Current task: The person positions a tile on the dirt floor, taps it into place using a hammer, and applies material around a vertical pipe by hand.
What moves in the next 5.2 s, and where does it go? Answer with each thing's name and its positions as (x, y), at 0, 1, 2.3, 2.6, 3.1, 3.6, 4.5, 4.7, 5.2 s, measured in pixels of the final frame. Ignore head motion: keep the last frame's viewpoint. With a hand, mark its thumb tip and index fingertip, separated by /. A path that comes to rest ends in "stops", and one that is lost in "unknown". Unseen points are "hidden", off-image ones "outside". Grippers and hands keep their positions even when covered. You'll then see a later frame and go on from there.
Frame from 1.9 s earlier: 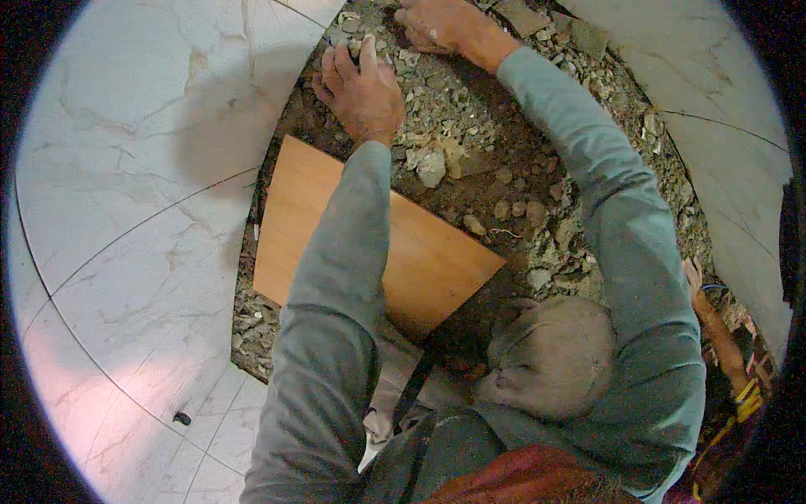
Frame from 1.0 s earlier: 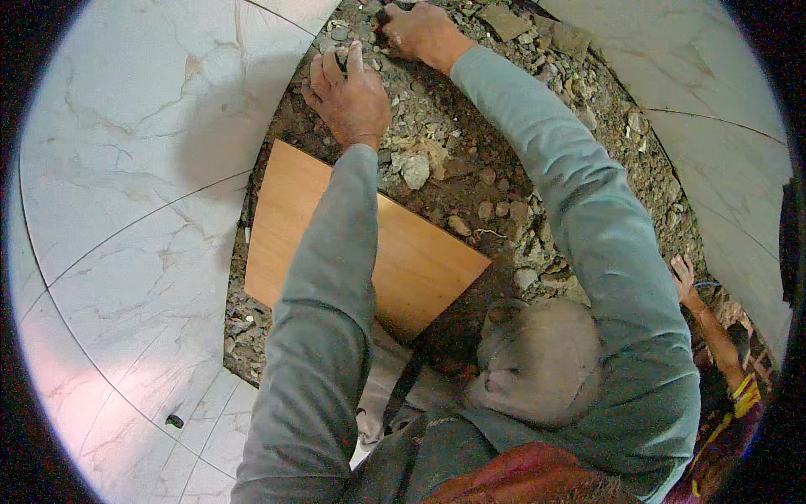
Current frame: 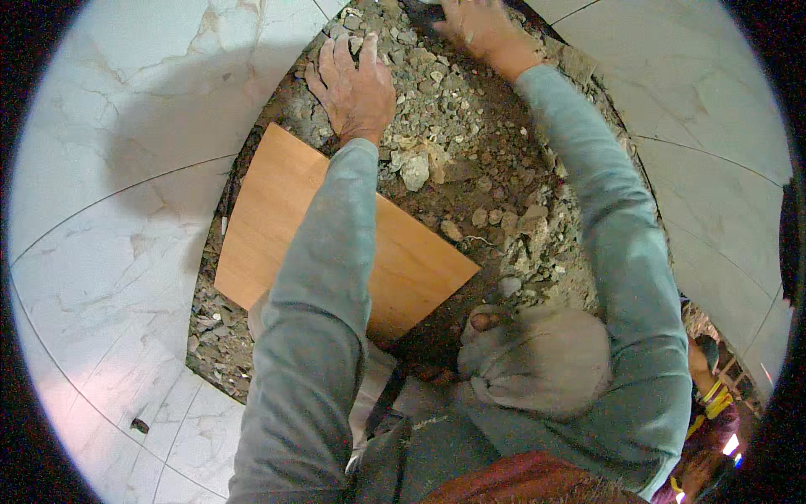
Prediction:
small white tile fragment: hidden hidden hidden hidden hidden (477, 72) (431, 198) stops
right hand: (447, 24)/(450, 6) (462, 21)/outside (499, 34)/(506, 30) (463, 19)/(453, 4) (452, 27)/(461, 19) outside outside outside outside

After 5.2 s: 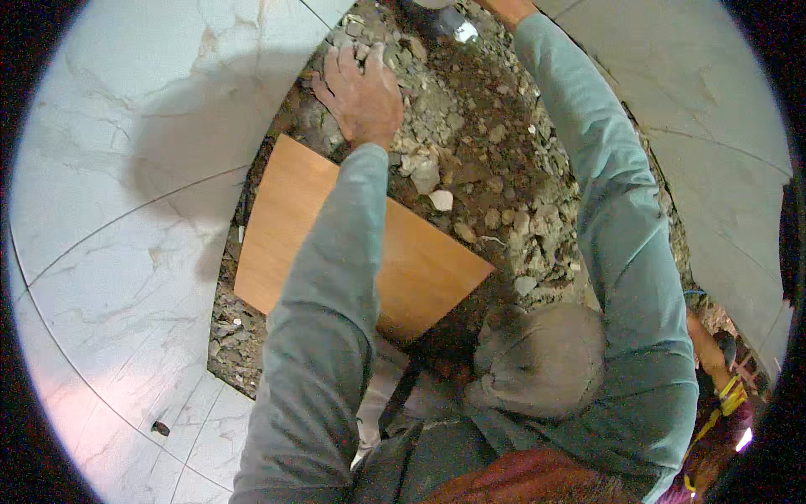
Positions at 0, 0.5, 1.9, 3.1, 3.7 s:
left hand: (384, 69)/(377, 49) (387, 70)/(378, 48) (380, 60)/(374, 39) (378, 60)/(372, 40) (382, 3)/outside
right hand: outside outside (384, 10)/outside (393, 39)/(403, 36) (471, 65)/(486, 45)

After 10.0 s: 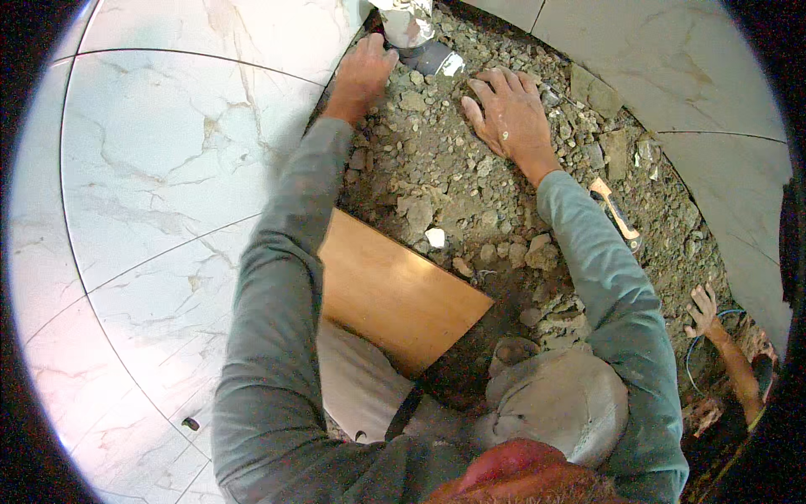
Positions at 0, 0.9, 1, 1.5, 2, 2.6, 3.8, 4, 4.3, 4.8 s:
left hand: (389, 62)/(388, 60) (391, 61)/(376, 62) (391, 60)/(377, 66) (392, 62)/(392, 64) (391, 62)/(385, 58) (354, 60)/(359, 40) (349, 59)/(343, 50) (351, 57)/(342, 54) (354, 57)/(337, 56) (370, 57)/(359, 44)
right hand: (469, 100)/(478, 84) (471, 99)/(479, 82) (469, 99)/(479, 84) (469, 99)/(479, 85) (470, 99)/(479, 83) (440, 106)/(450, 94) (440, 96)/(455, 87) stops

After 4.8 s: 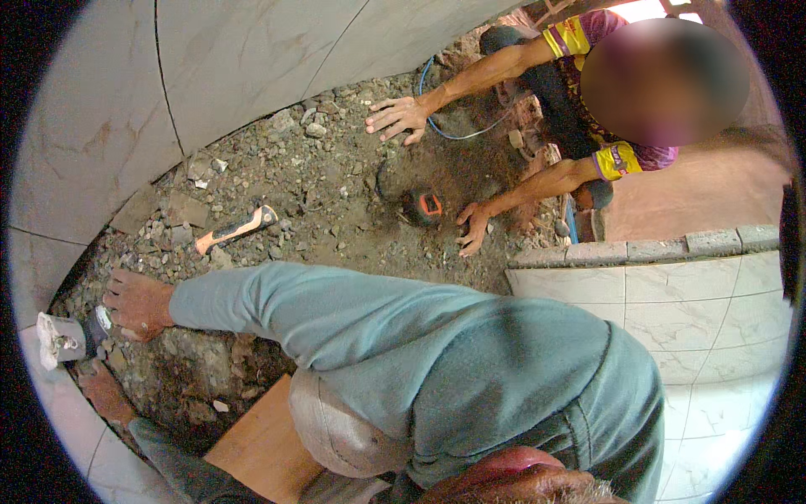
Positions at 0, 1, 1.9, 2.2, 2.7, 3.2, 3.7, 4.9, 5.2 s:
large grey concrete chunk: hidden (160, 387) (181, 363) (181, 363) (181, 363) (218, 358) (225, 382) stops
thin pale strip of debris: hidden hidden hidden hidden hidden hidden hidden (114, 383) (143, 403)
left hand: (96, 356)/(85, 358) (146, 388)/(140, 383) (106, 328)/(98, 346) (111, 333)/(109, 342) (119, 322)/(118, 317) (173, 314)/(167, 308) (224, 452)/(209, 472) (233, 451)/(216, 470) (234, 450)/(217, 470)
right hand: (126, 333)/(123, 315) (130, 311)/(119, 296) (130, 314)/(121, 298) (130, 313)/(120, 298) (129, 310)/(117, 300) (123, 303)/(116, 296) (144, 320)/(141, 297) (123, 359)/(123, 347) (109, 343)/(101, 339)

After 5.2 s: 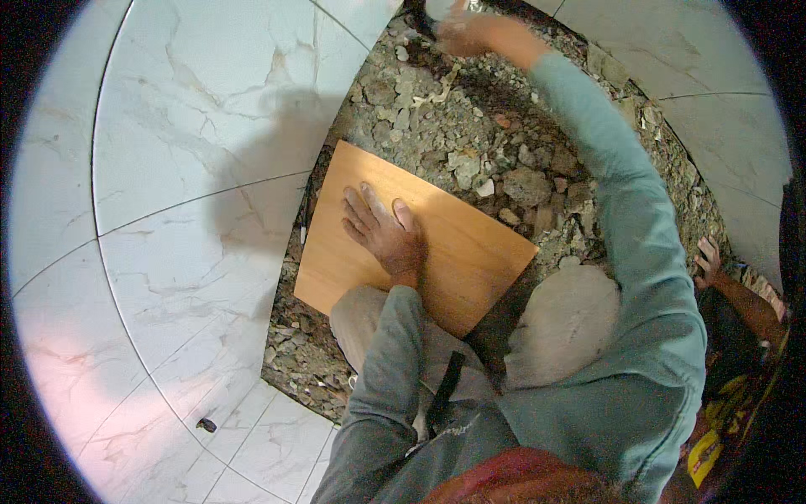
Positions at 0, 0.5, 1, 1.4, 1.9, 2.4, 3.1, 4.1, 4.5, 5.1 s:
thin pale strip of debris: (437, 92) (437, 92) (500, 86) (508, 83) (515, 81) hidden hidden hidden hidden hidden
right hand: (449, 49)/(444, 40) (435, 57)/(427, 44) (539, 71)/(537, 61) (410, 45)/(396, 31) (413, 50)/(419, 49) (475, 71)/(470, 61) (417, 51)/(410, 39) (483, 21)/(479, 12) (490, 32)/(483, 19) (474, 43)/(469, 26)

